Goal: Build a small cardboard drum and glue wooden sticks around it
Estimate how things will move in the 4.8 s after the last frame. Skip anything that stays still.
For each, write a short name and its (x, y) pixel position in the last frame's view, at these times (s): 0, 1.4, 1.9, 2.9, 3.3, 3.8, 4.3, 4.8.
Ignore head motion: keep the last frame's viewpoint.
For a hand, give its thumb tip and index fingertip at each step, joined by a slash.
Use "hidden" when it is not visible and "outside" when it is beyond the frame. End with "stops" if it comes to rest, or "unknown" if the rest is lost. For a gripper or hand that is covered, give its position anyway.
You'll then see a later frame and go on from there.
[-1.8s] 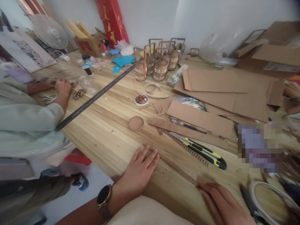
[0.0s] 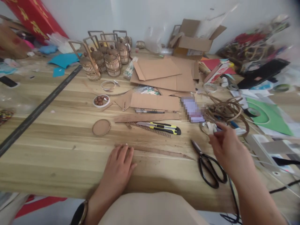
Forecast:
narrow cardboard strip: (157, 151) (140, 154) (122, 153) (165, 159) (164, 159) (164, 158) (166, 159) (136, 154)
thin roll of white double-sided tape: (210, 129) (158, 171) (143, 168) (142, 166) (141, 166) (140, 166) (140, 166) (153, 163)
left hand: (133, 160)/(132, 149) (134, 173)/(135, 159) (128, 170)/(130, 166) (124, 168)/(129, 156) (125, 168)/(127, 157) (121, 166)/(123, 157) (123, 157)/(127, 156) (121, 156)/(125, 157)
right hand: (210, 135)/(213, 125) (142, 157)/(147, 160) (129, 150)/(131, 155) (129, 150)/(130, 154) (129, 150)/(130, 154) (129, 150)/(130, 154) (129, 150)/(130, 154) (140, 150)/(143, 158)

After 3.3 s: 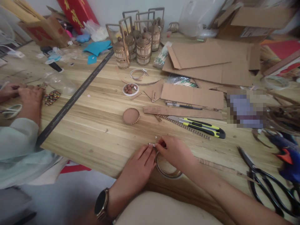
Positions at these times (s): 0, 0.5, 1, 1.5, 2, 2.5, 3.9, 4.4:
narrow cardboard strip: (205, 163) (205, 163) (207, 163) (166, 150) (189, 159) (189, 157) (186, 156) (195, 159)
thin roll of white double-sided tape: (169, 163) (169, 163) (169, 163) (187, 164) (220, 178) (219, 180) (214, 179) (224, 181)
left hand: (154, 162)/(156, 150) (150, 158)/(152, 149) (152, 150)/(155, 149) (150, 148)/(152, 150) (146, 148)/(155, 150) (145, 147)/(156, 149) (176, 162)/(178, 158) (180, 162)/(183, 159)
right hand: (158, 144)/(158, 148) (158, 144)/(158, 148) (159, 144)/(159, 148) (173, 146)/(176, 156) (195, 159)/(200, 166) (195, 157)/(197, 163) (194, 157)/(198, 163) (202, 156)/(211, 173)

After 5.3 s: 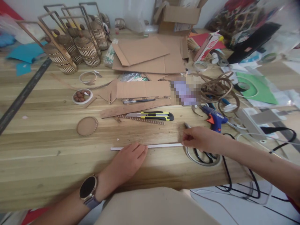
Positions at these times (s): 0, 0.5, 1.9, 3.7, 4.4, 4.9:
narrow cardboard strip: (157, 146) (158, 146) (144, 144) (125, 152) (121, 144) (122, 142)
thin roll of white double-sided tape: (203, 153) (205, 156) (182, 152) hidden (163, 132) (160, 130)
left hand: (141, 154)/(147, 148) (141, 154)/(147, 148) (140, 172)/(139, 148) (154, 136)/(153, 138) (151, 138)/(149, 139) (154, 139)/(151, 140)
right hand: (184, 142)/(187, 146) (186, 143)/(187, 146) (163, 140)/(165, 143) unknown

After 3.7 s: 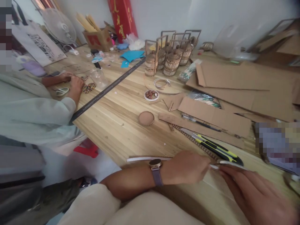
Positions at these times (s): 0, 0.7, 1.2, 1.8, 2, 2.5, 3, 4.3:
narrow cardboard strip: (164, 159) (165, 149) (167, 148) (171, 149) (172, 149) (166, 146) (163, 144) (141, 146)
thin roll of white double-sided tape: hidden (234, 173) (228, 167) (232, 187) (234, 188) (222, 183) (225, 189) (221, 189)
left hand: (207, 167)/(201, 168) (202, 167)/(197, 166) (204, 171)/(198, 169) (221, 179)/(209, 175) (222, 180)/(210, 176) (209, 166)/(201, 169) (201, 165)/(197, 172) (174, 157)/(182, 151)

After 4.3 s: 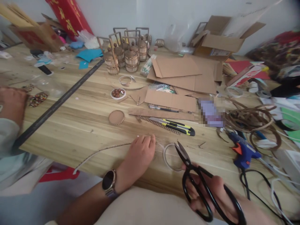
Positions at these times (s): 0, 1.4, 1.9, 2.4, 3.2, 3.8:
narrow cardboard strip: (115, 146) (117, 155) (123, 145) (141, 144) (120, 136) (147, 148)
thin roll of white double-sided tape: (175, 156) (175, 156) (175, 156) (175, 156) (173, 145) (172, 139)
large black scissors: hidden (173, 166) (213, 169) (224, 160) stops
left hand: (147, 144)/(153, 137) (150, 148)/(154, 139) (160, 159)/(159, 161) (171, 164)/(168, 165) (148, 141)/(152, 144) (144, 147)/(141, 153)

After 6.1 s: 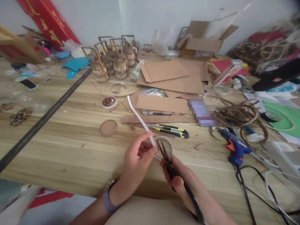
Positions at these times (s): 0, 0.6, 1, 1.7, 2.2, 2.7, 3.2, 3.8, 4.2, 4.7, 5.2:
narrow cardboard strip: (142, 122) (143, 123) (144, 124) (144, 129) (147, 131) (148, 131) (147, 133) (150, 135) (153, 135) (152, 134) (151, 132)
large black scissors: (172, 172) (169, 170) (168, 169) (167, 169) (168, 169) stops
left hand: (156, 147)/(152, 134) (155, 148)/(154, 134) (155, 147)/(154, 133) (150, 137)/(149, 149) (154, 143)/(152, 154) (157, 146)/(157, 157) (152, 138)/(151, 150) (158, 143)/(154, 154) (160, 147)/(159, 157) stops
right hand: (174, 179)/(161, 169) (169, 174)/(158, 170) (167, 171)/(158, 170) (160, 175)/(158, 169) (162, 175)/(159, 170) (163, 170)/(160, 171) (163, 175)/(160, 174) (163, 175)/(164, 174) (165, 176)/(163, 171) (163, 174)/(163, 172) (162, 171)/(160, 171)

